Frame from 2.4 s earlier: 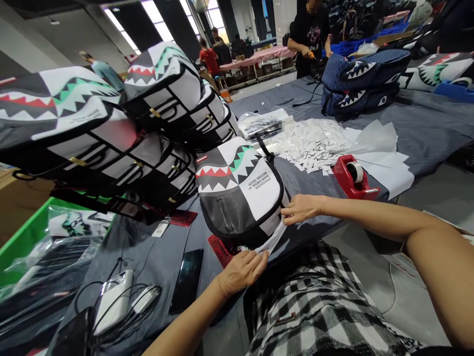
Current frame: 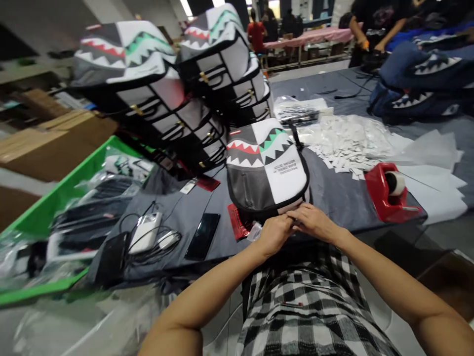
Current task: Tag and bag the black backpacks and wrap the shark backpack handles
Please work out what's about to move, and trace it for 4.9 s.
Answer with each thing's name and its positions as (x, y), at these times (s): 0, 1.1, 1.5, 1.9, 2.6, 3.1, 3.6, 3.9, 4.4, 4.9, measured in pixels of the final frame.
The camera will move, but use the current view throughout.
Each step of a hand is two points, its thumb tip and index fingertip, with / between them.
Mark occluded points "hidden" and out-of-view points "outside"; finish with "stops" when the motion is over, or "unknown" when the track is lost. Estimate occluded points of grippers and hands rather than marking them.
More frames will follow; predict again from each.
black and white shark backpack: (267, 170) (257, 173) (258, 173) (260, 175) (261, 174) (264, 173) (264, 177) (262, 175) (268, 174) (275, 172)
white handle wrapping paper: (256, 231) (273, 228) (274, 228) (274, 228) (288, 225) (290, 227) (300, 223) (302, 221) (301, 218) (300, 214)
left hand: (293, 227)/(291, 226) (256, 222)/(254, 225) (252, 221)/(254, 225) (252, 225)/(251, 229) (277, 225)/(277, 231) (301, 207)/(296, 237) (298, 229)/(297, 239) (296, 229)/(296, 238) unknown
right hand: (291, 226)/(285, 219) (288, 224)/(284, 220) (286, 227)/(284, 219) (281, 229)/(284, 217) (289, 220)/(284, 215) (297, 221)/(289, 221) (300, 213)/(303, 213) (301, 208)/(310, 207) (312, 210)/(308, 213) (306, 208)/(306, 212)

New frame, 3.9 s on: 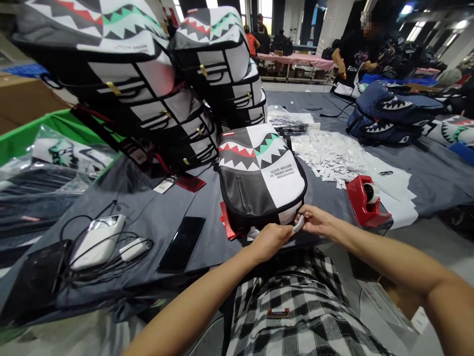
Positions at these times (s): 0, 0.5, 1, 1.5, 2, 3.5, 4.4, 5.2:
white handle wrapping paper: (297, 225) (296, 222) (295, 218) (293, 219) (287, 226) (275, 234) (304, 211) (300, 208)
right hand: (295, 213)/(304, 212) (306, 214)/(301, 217) (300, 213)/(300, 216) (294, 203)/(298, 208) (291, 231)/(286, 215) (278, 232)/(275, 225) (286, 233)/(283, 228) (390, 209)/(383, 214)

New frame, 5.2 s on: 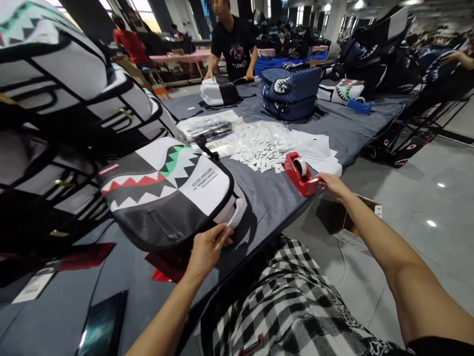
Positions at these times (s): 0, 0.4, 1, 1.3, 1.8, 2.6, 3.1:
white handle wrapping paper: (237, 215) (238, 217) (236, 222) (234, 224) (235, 221) stops
piece of clear tape: hidden (310, 177) (278, 216) (241, 236) (236, 235) hidden hidden
left hand: (235, 233)/(235, 232) (234, 236)/(236, 235) (240, 240)/(235, 235) (247, 246)/(234, 237) (233, 236)/(234, 237) (234, 237)/(234, 228) (227, 254)/(234, 241)
right hand: (318, 173)/(316, 178) (306, 174)/(311, 179) (277, 207)/(283, 215) (240, 234)/(245, 238) (232, 237)/(237, 237) (238, 232)/(238, 232) (249, 214)/(246, 205)

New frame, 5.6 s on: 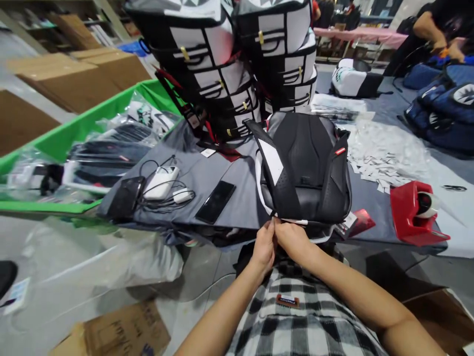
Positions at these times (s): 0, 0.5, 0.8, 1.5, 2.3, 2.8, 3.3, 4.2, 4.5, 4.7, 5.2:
black and white shark backpack: (304, 170) (304, 169) (299, 177) (298, 184) (294, 188) (291, 194) (291, 182) (295, 185) (295, 185) (299, 181) (301, 174)
white handle wrapping paper: (318, 239) (297, 239) (284, 250) hidden hidden hidden hidden hidden hidden hidden hidden
left hand: (277, 221)/(282, 220) (288, 225)/(284, 224) (271, 228)/(271, 235) (241, 185)/(234, 198) (246, 126)/(238, 129) (230, 118)/(228, 121) (231, 121)/(236, 130) (287, 128)/(282, 123) (319, 138)/(323, 131) (331, 149)/(333, 150) (334, 147)/(342, 139)
right hand: (270, 233)/(265, 227) (314, 248)/(309, 241) (303, 255)/(297, 251) (287, 210)/(282, 209) (264, 206)/(254, 198) (240, 132)/(240, 132) (247, 137)/(247, 142) (337, 154)/(335, 161) (345, 124)/(344, 132) (338, 130)/(343, 132) (371, 129)/(370, 136)

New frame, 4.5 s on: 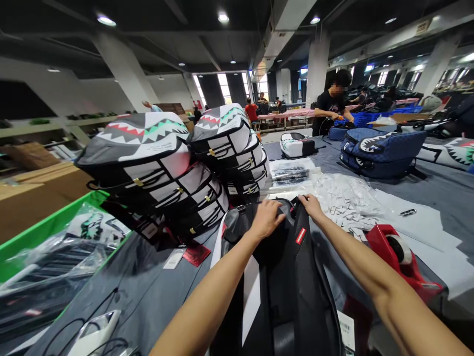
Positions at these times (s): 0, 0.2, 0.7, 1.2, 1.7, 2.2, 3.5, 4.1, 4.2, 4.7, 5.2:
black and white shark backpack: (276, 277) (276, 274) (272, 279) (271, 305) (271, 294) (270, 268) (276, 299) (276, 276) (278, 275) (274, 268) (272, 267)
left hand: (282, 214)/(282, 206) (296, 220)/(298, 220) (296, 227)/(299, 217) (289, 227)/(290, 234) (264, 257)/(262, 270) (252, 218)/(247, 206) (250, 241)/(250, 231) (278, 231)/(268, 220) (277, 231)/(268, 221) (273, 225)/(261, 214) (272, 224)/(260, 213)
right hand: (299, 195)/(301, 201) (293, 211)/(298, 209) (314, 219)/(317, 222) (284, 197)/(291, 186) (268, 216)/(267, 203) (269, 212)/(268, 201) (274, 227)/(270, 227) (273, 212)/(266, 209) (277, 209)/(270, 203) (276, 209)/(271, 203) (266, 207)/(265, 208)

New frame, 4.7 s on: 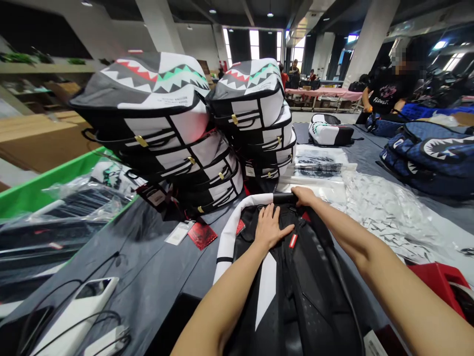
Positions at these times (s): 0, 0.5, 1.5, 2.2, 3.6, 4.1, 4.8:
black and white shark backpack: (285, 275) (284, 275) (285, 273) (279, 265) (258, 276) (250, 264) (270, 320)
left hand: (293, 226)/(280, 208) (293, 225)/(278, 208) (288, 216)/(279, 204) (290, 311)/(287, 313) (285, 304)/(282, 278) (271, 308)/(267, 282) outside
right hand: (297, 206)/(292, 197) (287, 201)/(285, 201) (293, 236)/(286, 233) (284, 243)/(276, 243) outside outside outside

